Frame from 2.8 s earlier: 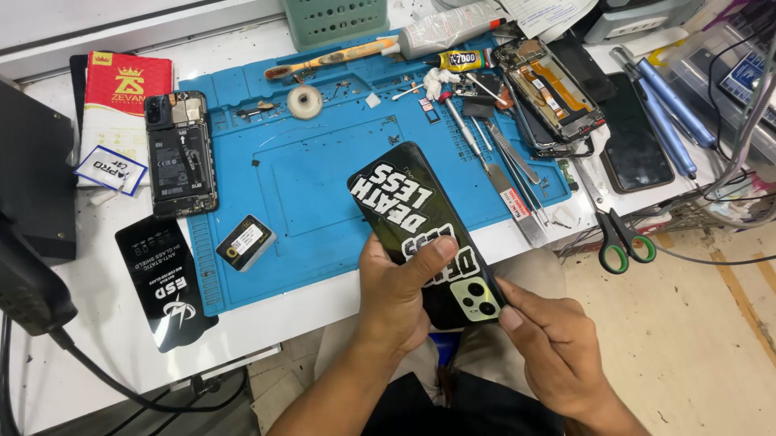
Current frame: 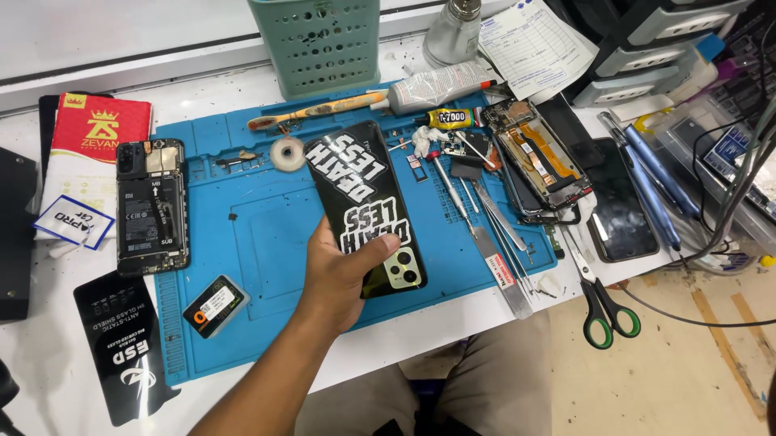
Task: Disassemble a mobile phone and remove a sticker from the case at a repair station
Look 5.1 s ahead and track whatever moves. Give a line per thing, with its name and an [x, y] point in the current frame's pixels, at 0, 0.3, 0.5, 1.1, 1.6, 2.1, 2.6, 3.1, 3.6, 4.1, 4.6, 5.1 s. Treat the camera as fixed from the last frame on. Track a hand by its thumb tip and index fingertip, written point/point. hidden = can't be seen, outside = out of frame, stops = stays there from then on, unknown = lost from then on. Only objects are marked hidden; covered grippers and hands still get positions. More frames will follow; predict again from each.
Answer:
black phone with DEATH LESS stickers: [366, 208] [365, 205] [369, 206] [374, 213] [378, 215] [389, 219] [391, 221] [398, 222] [387, 221] [394, 228] [390, 231] [395, 227]
left hand: [395, 233]/[374, 204] [394, 236]/[374, 196] [399, 238]/[379, 197] [404, 242]/[384, 209] [408, 246]/[390, 214] [413, 252]/[396, 221] [414, 253]/[398, 224] [414, 253]/[398, 227] [409, 242]/[392, 219] [419, 259]/[401, 227] [408, 261]/[397, 234] [418, 269]/[408, 223]

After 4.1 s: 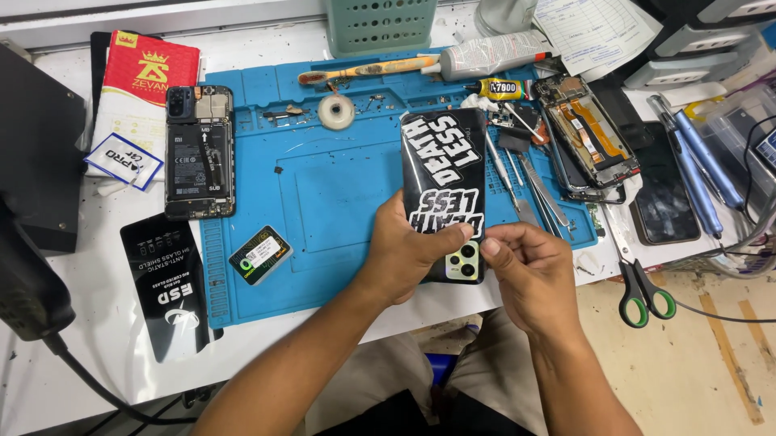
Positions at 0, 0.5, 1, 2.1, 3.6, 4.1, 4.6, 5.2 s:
black phone with DEATH LESS stickers: [444, 196] [442, 198] [449, 194] [440, 244] stops
left hand: [474, 226]/[455, 194] [464, 227]/[451, 201] [476, 235]/[461, 191] [457, 216]/[441, 195] stops
right hand: [486, 242]/[487, 234] [472, 270]/[483, 237] [475, 274]/[489, 237] outside unknown

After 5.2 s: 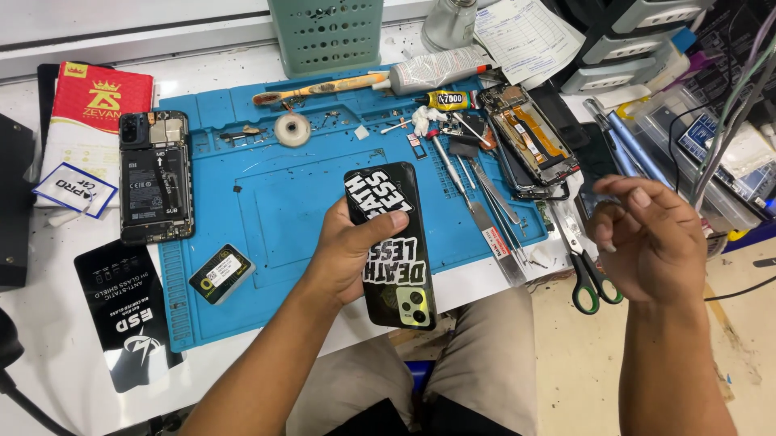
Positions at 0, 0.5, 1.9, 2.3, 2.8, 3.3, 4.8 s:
black phone with DEATH LESS stickers: [390, 246] [394, 247] [411, 259] [413, 259] [412, 257] [411, 259] [415, 284]
left hand: [404, 220]/[392, 193] [410, 222]/[400, 197] [433, 236]/[419, 217] [432, 237]/[416, 219] [429, 234]/[415, 217] [430, 235]/[416, 217] [444, 262]/[434, 244]
right hand: [634, 197]/[616, 189] [560, 225]/[558, 198] [467, 213]/[466, 205] [461, 214]/[462, 206] [459, 212]/[460, 206] [455, 211]/[458, 207] [452, 262]/[457, 207]

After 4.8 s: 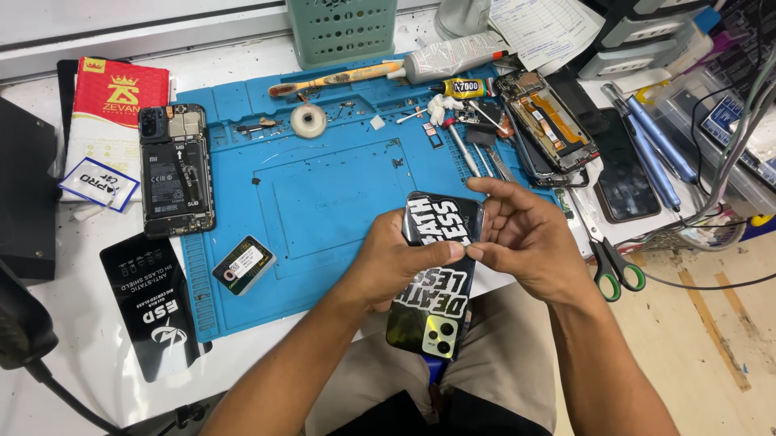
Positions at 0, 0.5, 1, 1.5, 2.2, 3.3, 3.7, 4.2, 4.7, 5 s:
black phone with DEATH LESS stickers: [434, 274] [437, 285] [437, 284] [446, 288] [433, 299] [453, 226] [437, 192] [436, 199] [414, 193] [412, 197]
left hand: [464, 251]/[453, 234] [470, 260]/[460, 237] [470, 264]/[460, 244] [481, 263]/[473, 250] [461, 262]/[465, 252] [392, 197]/[435, 215] [422, 189]/[440, 183] [417, 189]/[436, 196] [446, 196]/[444, 191] [449, 210]/[442, 189]
right hand: [470, 251]/[474, 196] [477, 223]/[468, 198] [473, 252]/[472, 205] [480, 269]/[476, 214] [484, 230]/[463, 207] [528, 208]/[514, 208] [471, 233]/[492, 213] [448, 249]/[477, 219] [433, 246]/[452, 230] [463, 248]/[461, 252]

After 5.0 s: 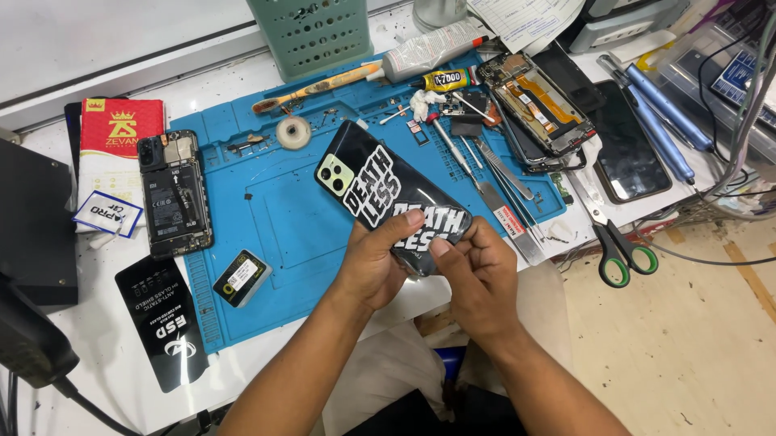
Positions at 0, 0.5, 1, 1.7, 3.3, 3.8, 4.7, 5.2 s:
left hand: [426, 209]/[420, 188] [429, 212]/[425, 198] [431, 220]/[417, 194] [429, 235]/[414, 192] [433, 237]/[423, 199] [428, 231]/[416, 189] [438, 233]/[418, 195] [437, 236]/[418, 200]
right hand: [451, 244]/[451, 249] [452, 240]/[443, 255] [430, 245]/[422, 264] outside unknown

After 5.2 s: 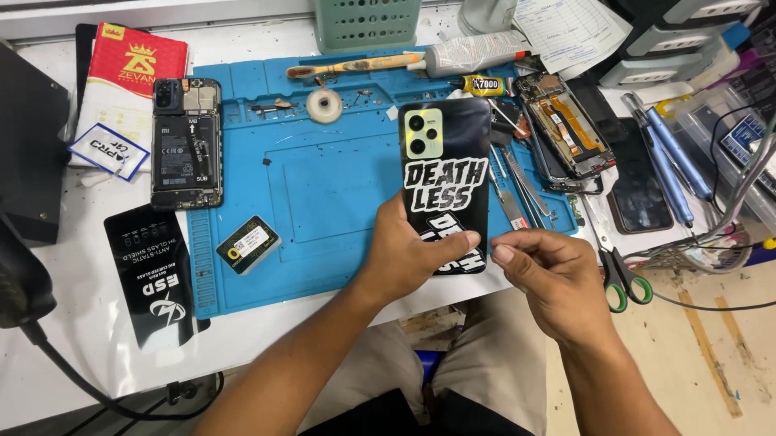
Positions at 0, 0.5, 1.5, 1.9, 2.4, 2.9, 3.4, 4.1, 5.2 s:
black phone with DEATH LESS stickers: [445, 187] [445, 188] [459, 196] [447, 193] [445, 191] [443, 192] [453, 201] [440, 194] [435, 235]
left hand: [472, 236]/[457, 196] [471, 233]/[456, 199] [476, 239]/[463, 210] [465, 230]/[455, 204] [465, 232]/[454, 201] [471, 234]/[456, 202] [471, 246]/[459, 213] [461, 222]/[453, 204] [450, 208]/[443, 191]
right hand: [501, 255]/[498, 246] [495, 251]/[496, 242] [488, 238]/[488, 237] [474, 254]/[479, 233] [473, 267]/[480, 233] [471, 261]/[478, 238] [479, 254]/[479, 248] [456, 282]/[469, 242] [461, 288]/[469, 268]

